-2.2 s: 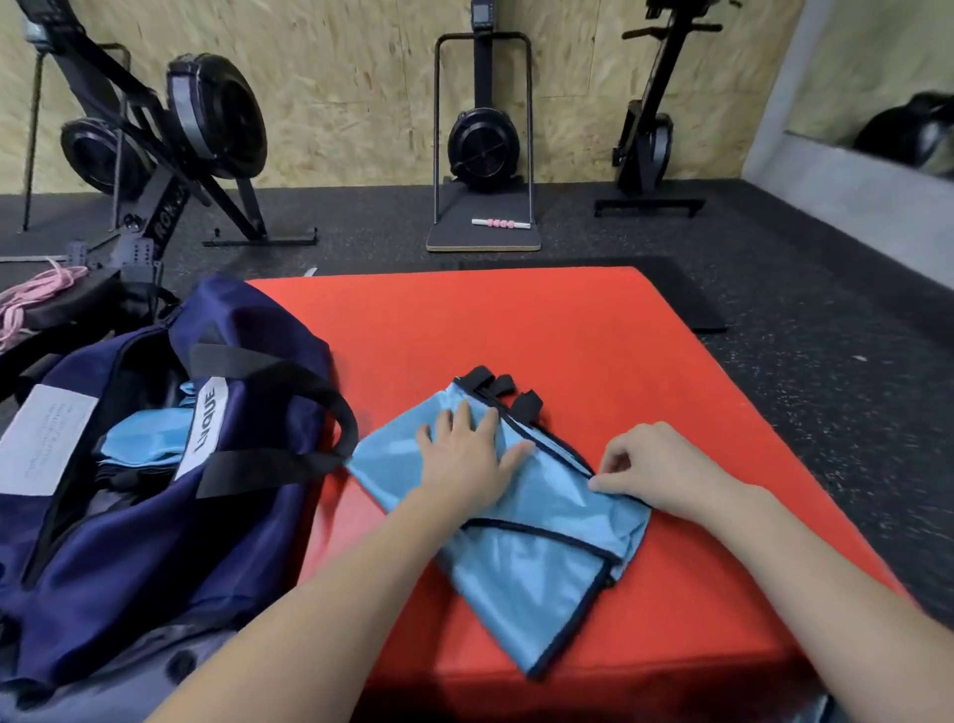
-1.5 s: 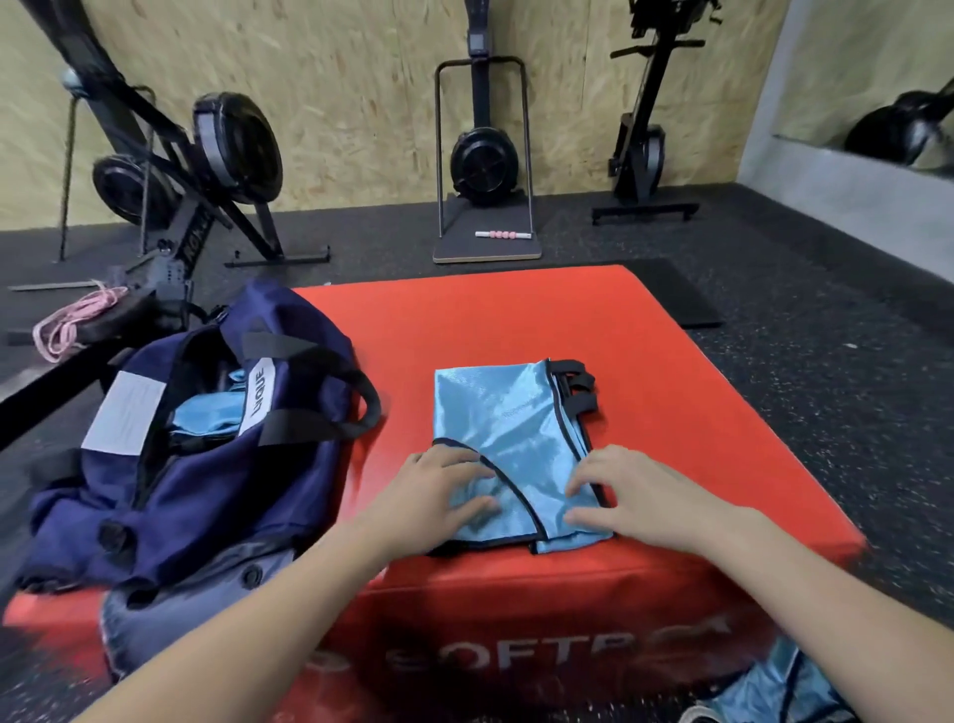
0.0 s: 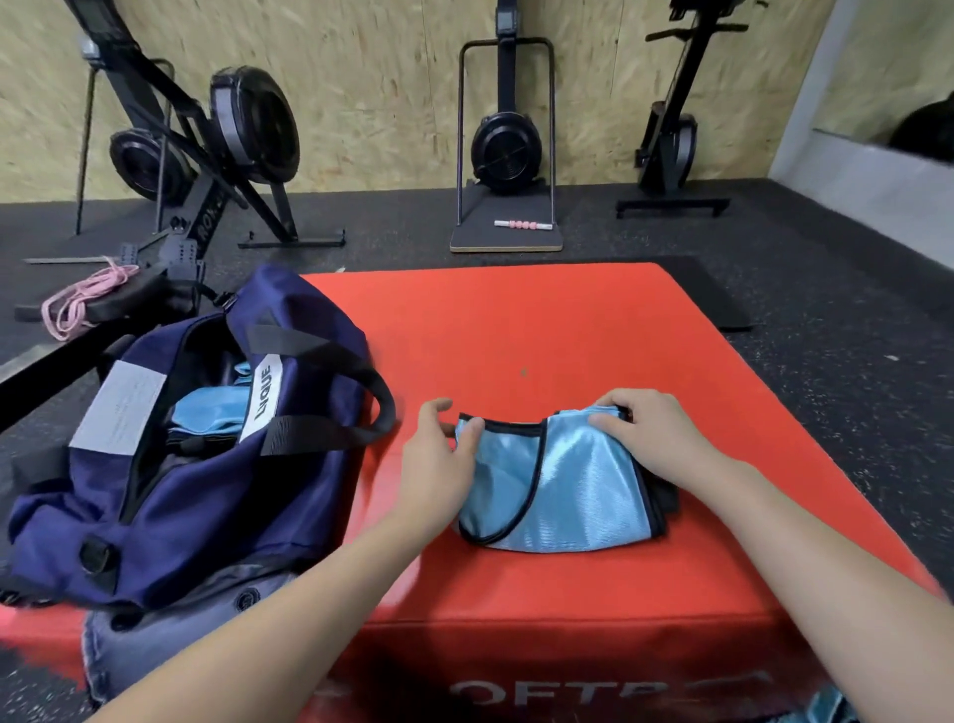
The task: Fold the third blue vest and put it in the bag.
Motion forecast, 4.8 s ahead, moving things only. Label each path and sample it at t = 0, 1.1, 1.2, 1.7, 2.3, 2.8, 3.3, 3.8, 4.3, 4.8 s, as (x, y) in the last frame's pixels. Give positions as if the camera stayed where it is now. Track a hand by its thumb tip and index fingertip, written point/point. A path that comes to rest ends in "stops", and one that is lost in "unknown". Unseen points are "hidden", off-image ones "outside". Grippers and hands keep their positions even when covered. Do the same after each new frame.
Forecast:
light blue vest with black trim: (560, 483) (560, 469) (565, 456) (567, 444) (563, 442) (559, 448) (561, 489) (573, 492) (577, 509) (553, 514)
left hand: (476, 418)/(455, 398) (481, 450)/(486, 447) (492, 461)/(491, 458) (539, 521)/(534, 507) (527, 514)/(522, 501) (527, 469)/(515, 481) (520, 441)/(518, 442) (555, 474)/(560, 475) (563, 502)/(562, 502) (534, 486)/(548, 473)
right hand: (593, 417)/(586, 421) (581, 486)/(597, 487) (599, 473)/(605, 467) (567, 524)/(570, 514) (564, 516)/(568, 517) (604, 496)/(602, 485) (592, 446)/(600, 451) (592, 447)/(597, 456) (587, 487)/(611, 466) (570, 497)/(544, 470)

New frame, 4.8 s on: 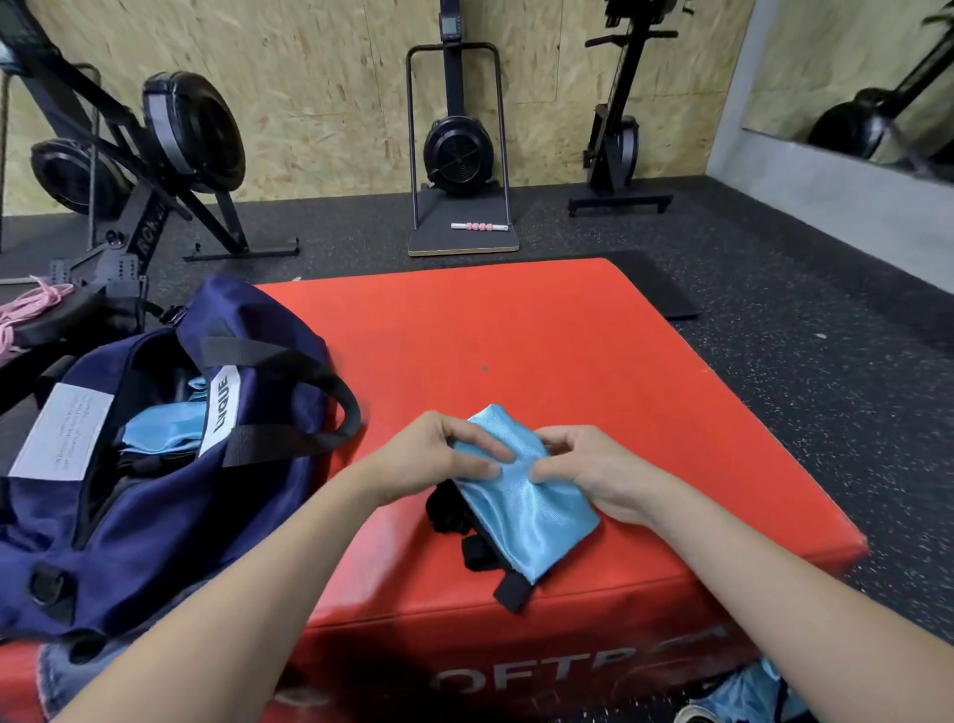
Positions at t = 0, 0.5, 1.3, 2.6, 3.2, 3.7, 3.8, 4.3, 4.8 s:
light blue vest with black trim: (519, 499) (431, 443) outside (228, 402) (140, 449) stops
navy duffel bag: (161, 470) (161, 470) (161, 470) (255, 448) (204, 446) (42, 362) (48, 397) (58, 483) (234, 400)
left hand: (499, 474)/(511, 460) (400, 456)/(411, 409) outside (223, 353)/(229, 346) (151, 413)/(142, 390) outside outside outside/(1, 368) (362, 441)/(342, 385)
right hand: (534, 481)/(508, 458) (489, 445)/(513, 415) (96, 400)/(76, 382) (231, 357)/(258, 305) (260, 391)/(281, 375) (132, 189)/(191, 202) (116, 230)/(188, 250) (148, 360)/(197, 382) (416, 438)/(444, 420)

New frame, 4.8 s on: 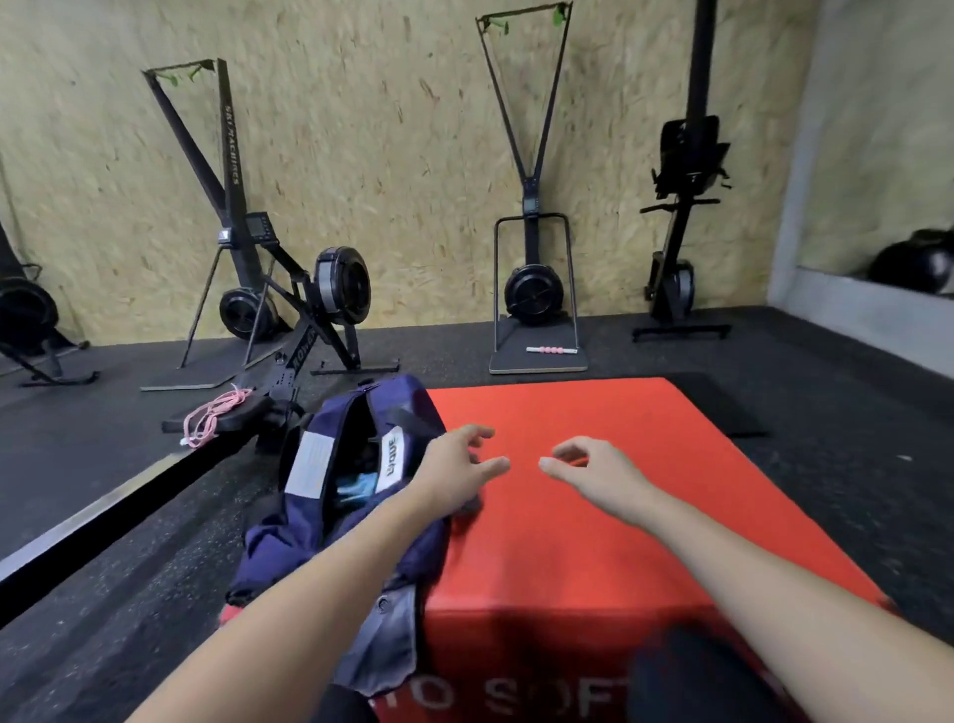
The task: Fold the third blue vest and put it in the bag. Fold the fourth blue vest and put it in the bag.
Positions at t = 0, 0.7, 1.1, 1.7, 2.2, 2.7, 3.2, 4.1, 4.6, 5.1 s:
light blue vest with black trim: hidden outside outside outside outside outside (895, 411) (607, 365) (585, 434) (587, 555)
left hand: (512, 465)/(498, 438) (907, 719)/(872, 677) outside outside outside/(929, 626) outside (945, 255)/(933, 281) (521, 222)/(496, 243) (508, 284)/(495, 290) (559, 447)/(555, 430)
right hand: (541, 465)/(553, 462) outside outside outside outside outside outside (845, 105)/(868, 112) (710, 272)/(723, 266) (634, 447)/(637, 434)

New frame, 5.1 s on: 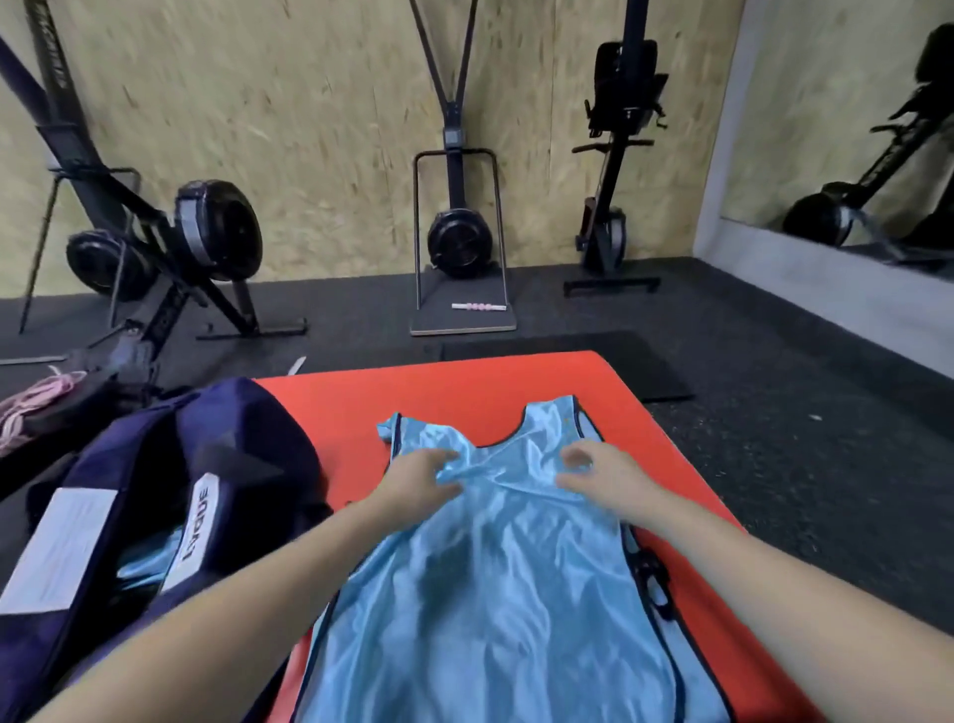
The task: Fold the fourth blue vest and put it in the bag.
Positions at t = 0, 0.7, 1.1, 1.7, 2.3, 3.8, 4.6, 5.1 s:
light blue vest with black trim: (499, 596) (511, 576) (511, 524) (506, 532) (505, 532) (518, 535) (515, 557) (514, 559)
left hand: (455, 485)/(452, 454) (475, 611)/(453, 551) (481, 548)/(458, 500) (486, 637)/(478, 623) (496, 623)/(486, 616) (430, 570)/(438, 559) (388, 704)/(403, 692) outside/(406, 701)
right hand: (556, 476)/(561, 454) (545, 612)/(559, 548) (538, 549)/(553, 497) (534, 612)/(539, 615) (537, 613)/(542, 618) (595, 576)/(584, 567) (692, 696)/(678, 675) (689, 695)/(677, 684)

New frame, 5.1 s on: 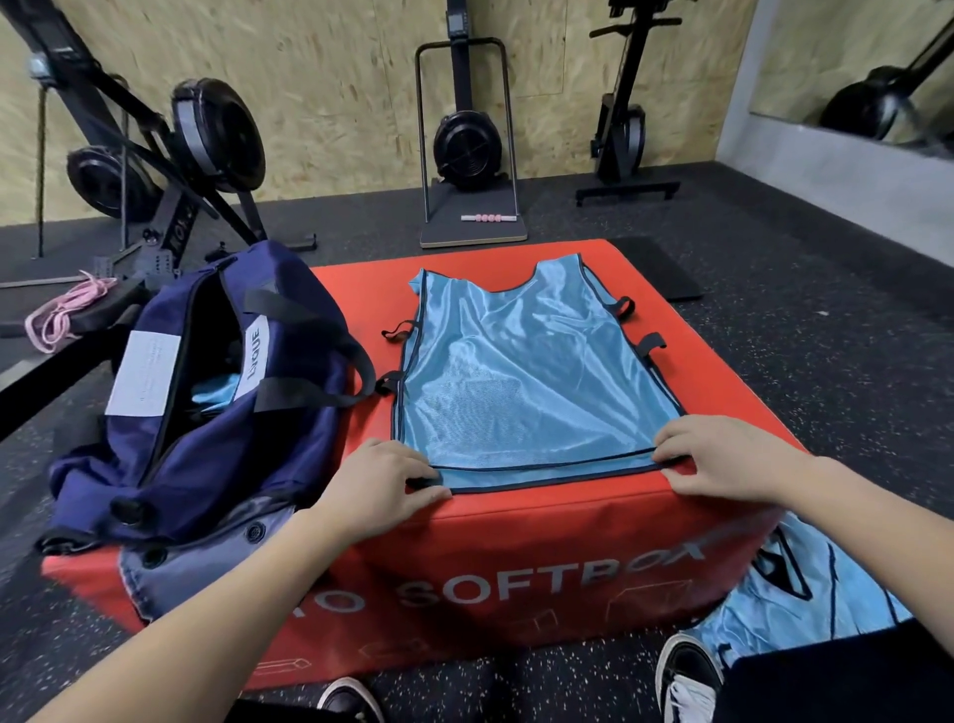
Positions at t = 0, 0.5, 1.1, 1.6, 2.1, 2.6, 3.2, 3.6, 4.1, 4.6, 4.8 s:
light blue vest with black trim: (525, 380) (523, 373) (521, 358) (542, 224) (564, 79) (523, 286) (506, 374) (503, 286) (493, 87) (530, 388) (542, 421)
left hand: (451, 488)/(438, 481) (451, 471)/(436, 478) (416, 449)/(424, 441) (288, 56)/(312, 51) unknown
right hand: (668, 474)/(659, 470) (659, 456)/(662, 456) (675, 437)/(656, 425) (793, 65)/(782, 43) outside outside (638, 243)/(639, 238) (631, 99)/(634, 101) (680, 55)/(689, 37) (711, 393)/(709, 382) (718, 355)/(713, 346)

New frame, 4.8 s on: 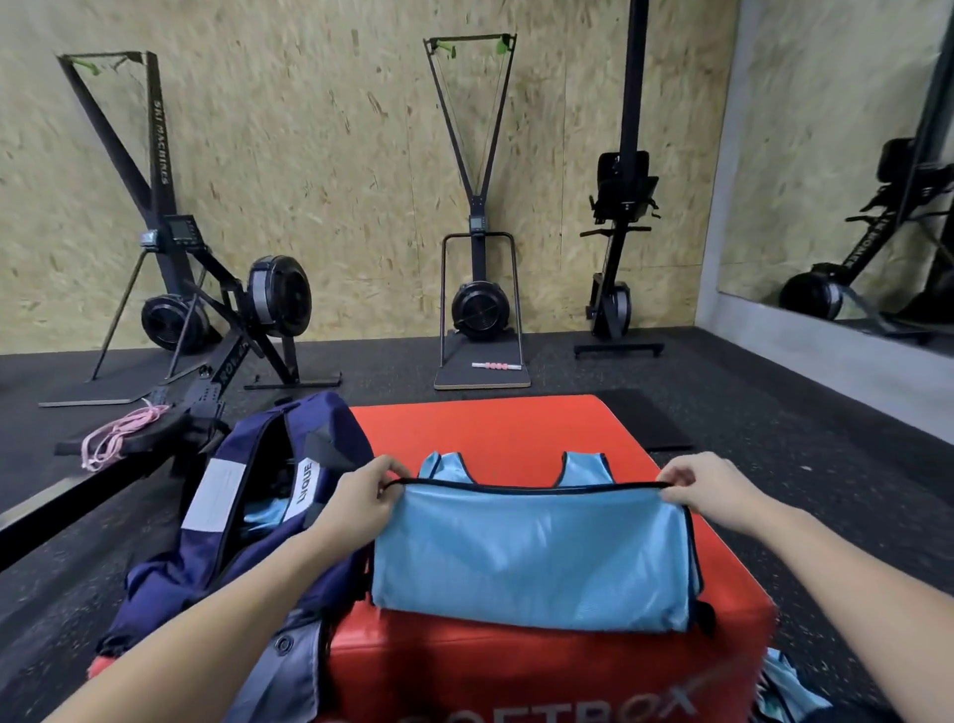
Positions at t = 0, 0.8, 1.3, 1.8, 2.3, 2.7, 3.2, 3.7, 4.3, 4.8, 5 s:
light blue vest with black trim: (532, 549) (524, 549) (526, 575) (529, 586) (523, 571) (522, 558) (517, 552) (529, 578) (545, 583) stops
left hand: (392, 489)/(405, 484) (473, 549)/(453, 524) (476, 544)/(454, 526) (443, 484)/(439, 474) (434, 464)/(438, 463) (437, 439)/(434, 460) (443, 443)/(443, 439) (420, 487)/(424, 472) (452, 525)/(458, 510) (446, 529)/(446, 519) (444, 529)/(439, 522)
right hand: (665, 501)/(659, 493) (562, 558)/(575, 524) (547, 545)/(566, 529) (453, 482)/(454, 477) (464, 456)/(457, 455) (457, 450)/(454, 446) (463, 441)/(464, 437) (473, 488)/(475, 472) (609, 523)/(603, 508) (608, 521)/(607, 514) (611, 525)/(611, 514)

